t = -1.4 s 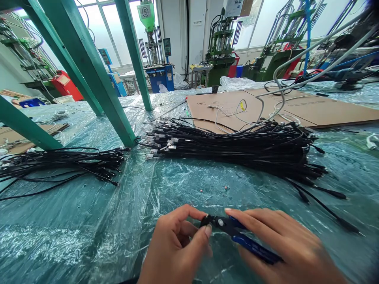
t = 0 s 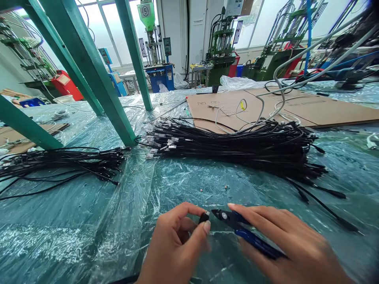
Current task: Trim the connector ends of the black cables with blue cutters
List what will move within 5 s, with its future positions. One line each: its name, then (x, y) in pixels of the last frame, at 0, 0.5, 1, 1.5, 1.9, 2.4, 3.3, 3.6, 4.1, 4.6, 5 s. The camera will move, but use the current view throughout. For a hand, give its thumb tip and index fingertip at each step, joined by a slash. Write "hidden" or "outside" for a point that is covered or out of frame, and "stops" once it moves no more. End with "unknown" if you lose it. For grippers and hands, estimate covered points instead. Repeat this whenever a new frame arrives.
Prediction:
black cable: (204, 219) (203, 213) (197, 243) (195, 247) (194, 249) (195, 249) (207, 218) stops
left hand: (213, 220)/(210, 222) (210, 211)/(215, 218) (219, 214)/(209, 248) (216, 217)/(209, 247) (213, 218)/(204, 247) (218, 217)/(215, 239) (220, 218)/(225, 227) (220, 219)/(227, 225) (220, 221)/(219, 219) (221, 222)/(220, 223) (221, 221)/(218, 219)
right hand: (250, 228)/(233, 210) (251, 221)/(238, 201) (249, 228)/(231, 210) (246, 229)/(229, 210) (244, 229)/(229, 211) (247, 227)/(231, 209) (247, 227)/(230, 211) (249, 226)/(233, 208) (248, 225)/(231, 209) (248, 229)/(230, 210) (252, 228)/(233, 211)

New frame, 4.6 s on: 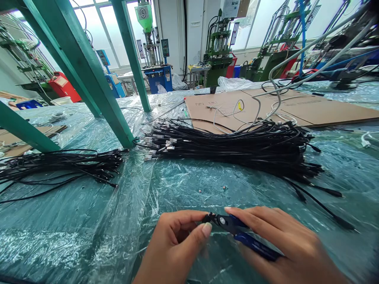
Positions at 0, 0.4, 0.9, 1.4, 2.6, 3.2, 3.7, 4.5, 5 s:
left hand: (219, 223)/(218, 224) (218, 222)/(216, 220) (217, 223)/(217, 221) (215, 219)/(224, 229) (211, 216)/(216, 231) (214, 221)/(213, 219) (216, 223)/(212, 218) (215, 223)/(211, 217) (210, 219)/(214, 216)
right hand: (246, 229)/(228, 211) (250, 228)/(231, 212) (248, 226)/(229, 212) (249, 226)/(233, 210) (246, 227)/(228, 211) (251, 224)/(233, 209) (250, 226)/(231, 211) (246, 229)/(229, 213) (251, 223)/(232, 207)

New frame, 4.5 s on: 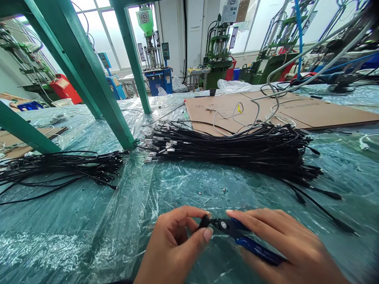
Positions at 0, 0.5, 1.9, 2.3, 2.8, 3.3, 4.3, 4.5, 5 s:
blue cutters: (243, 237) (244, 235) (251, 228) (246, 234) (244, 237) (243, 238) (242, 237) (242, 238) (249, 233)
black cable: (204, 223) (206, 220) (200, 244) (197, 241) (199, 242) (199, 242) (198, 242) (198, 243) (203, 250)
left hand: (215, 225)/(211, 219) (210, 222)/(214, 218) (211, 220)/(225, 237) (207, 214)/(215, 234) (208, 223)/(208, 241) (209, 226)/(209, 244) (206, 224)/(210, 244) (206, 225)/(211, 242) (217, 233)/(217, 255)
right hand: (246, 232)/(229, 215) (251, 225)/(231, 209) (248, 226)/(236, 206) (247, 232)/(229, 211) (243, 231)/(226, 212) (243, 235)/(224, 216) (242, 234)/(225, 215) (243, 235)/(227, 217) (240, 235)/(230, 214)

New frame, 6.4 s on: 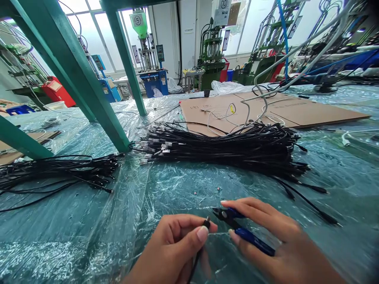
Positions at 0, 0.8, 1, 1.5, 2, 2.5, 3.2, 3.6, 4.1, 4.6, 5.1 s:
blue cutters: (240, 226) (240, 234) (239, 235) (239, 235) (239, 233) (239, 234) (239, 232) (239, 233) (238, 234) (239, 231) (240, 230)
black cable: (198, 254) (192, 256) (191, 257) (191, 258) (191, 256) (191, 258) (193, 252) (191, 257) (190, 258) (192, 253) (193, 251)
left hand: (220, 221)/(219, 232) (218, 223)/(216, 228) (215, 222)/(214, 226) (216, 220)/(208, 220) (214, 216)/(203, 218) (212, 220)/(211, 222) (220, 217)/(226, 237) (211, 223)/(208, 223) (212, 222)/(211, 220) (209, 216)/(219, 230) (208, 215)/(217, 225)
right hand: (234, 229)/(222, 206) (239, 236)/(219, 214) (240, 238)/(219, 216) (238, 235)/(218, 216) (238, 232)/(221, 212) (240, 235)/(222, 215) (238, 232)/(222, 213) (240, 233)/(222, 214) (238, 231)/(220, 215) (239, 229)/(223, 211) (238, 227)/(223, 207)

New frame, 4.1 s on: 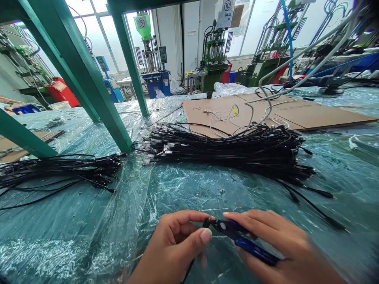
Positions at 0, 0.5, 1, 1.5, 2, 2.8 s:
black cable: (193, 261) (195, 255) (196, 254) (196, 256) (204, 227) (204, 226)
left hand: (216, 224)/(214, 223) (213, 219)/(222, 233) (212, 218)/(221, 228) (216, 223)/(213, 222) (219, 231)/(213, 226) (221, 227)/(210, 223)
right hand: (241, 235)/(223, 218) (243, 232)/(227, 213) (242, 230)/(227, 210) (242, 232)/(226, 211) (244, 235)/(225, 218) (245, 230)/(228, 215)

